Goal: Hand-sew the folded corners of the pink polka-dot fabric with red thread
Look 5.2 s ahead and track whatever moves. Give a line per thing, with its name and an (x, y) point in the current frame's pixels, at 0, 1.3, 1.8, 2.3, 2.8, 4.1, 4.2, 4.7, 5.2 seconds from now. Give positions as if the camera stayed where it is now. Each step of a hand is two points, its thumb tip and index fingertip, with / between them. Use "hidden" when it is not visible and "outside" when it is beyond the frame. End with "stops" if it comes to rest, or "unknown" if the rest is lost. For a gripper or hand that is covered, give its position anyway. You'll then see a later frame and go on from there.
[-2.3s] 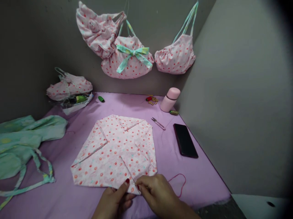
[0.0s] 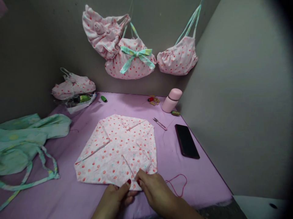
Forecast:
sewing needle with red thread: (135, 181) (130, 178) (130, 181) (130, 181) (131, 178) (188, 132) (149, 155) (146, 162) (140, 169)
left hand: (135, 180)/(136, 189) (137, 180)/(132, 196) (134, 183)/(130, 188) (133, 181)/(131, 186) (134, 180)/(127, 190) (135, 177)/(129, 189) (136, 177)/(132, 187) stops
right hand: (142, 183)/(138, 185) (134, 177)/(133, 180) (135, 183)/(132, 184) (135, 181)/(135, 184) (135, 178)/(133, 186) (194, 133)/(188, 132) (156, 157)/(153, 155) (149, 163)/(146, 168) (144, 167)/(141, 172)

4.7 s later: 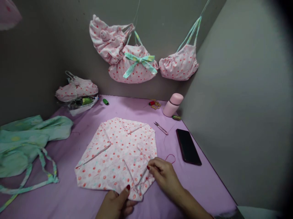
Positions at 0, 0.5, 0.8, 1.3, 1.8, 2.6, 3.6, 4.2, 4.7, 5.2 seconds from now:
sewing needle with red thread: (147, 167) (141, 174) (147, 171) (142, 194) (145, 187) (134, 192) (132, 190) (133, 190) (132, 189) (129, 187)
left hand: (136, 184)/(132, 195) (136, 185)/(133, 194) (136, 185)/(133, 192) (125, 178)/(126, 182) (133, 185)/(128, 193) (132, 186)/(129, 193) (134, 187)/(131, 189) (133, 186)/(131, 197) (135, 188)/(133, 192) (135, 188)/(130, 200)
right hand: (150, 169)/(147, 174) (145, 173)/(142, 178) (150, 171)/(146, 170) (145, 196)/(143, 202) (148, 186)/(144, 193) (139, 192)/(134, 197) (136, 191)/(135, 196) (136, 190)/(133, 197) (137, 191)/(134, 194) (133, 189)/(129, 189)

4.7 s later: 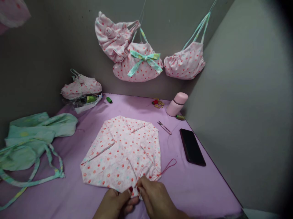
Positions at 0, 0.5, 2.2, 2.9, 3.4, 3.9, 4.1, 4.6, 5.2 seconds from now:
sewing needle with red thread: (136, 187) (133, 184) (171, 147) (135, 189) (134, 188) (135, 189) (135, 189) (134, 186) (129, 184)
left hand: (139, 185)/(137, 190) (139, 185)/(134, 197) (135, 184)/(129, 192) (134, 184)/(130, 192) (135, 184)/(132, 191) (134, 184)/(132, 192) (134, 184)/(131, 192) (134, 186)/(133, 191) (137, 185)/(130, 201)
right hand: (141, 189)/(138, 192) (137, 186)/(133, 186) (176, 148)/(171, 148) (140, 190)/(135, 195) (139, 188)/(137, 194) (138, 188)/(136, 194) (137, 188)/(136, 195) (138, 189)/(134, 190) (131, 188)/(129, 186)

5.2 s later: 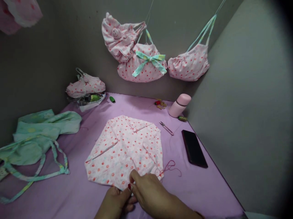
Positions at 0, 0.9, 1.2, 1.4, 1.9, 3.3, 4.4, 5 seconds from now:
sewing needle with red thread: (131, 182) (207, 143) (244, 123) (172, 146) (138, 183) (133, 186) (129, 182) (127, 179)
left hand: (141, 183)/(133, 199) (138, 184)/(131, 186) (138, 184)/(131, 184) (134, 181)/(126, 186) (133, 179)/(127, 187) (134, 181)/(132, 187) (134, 180)/(125, 198) (135, 182)/(125, 198)

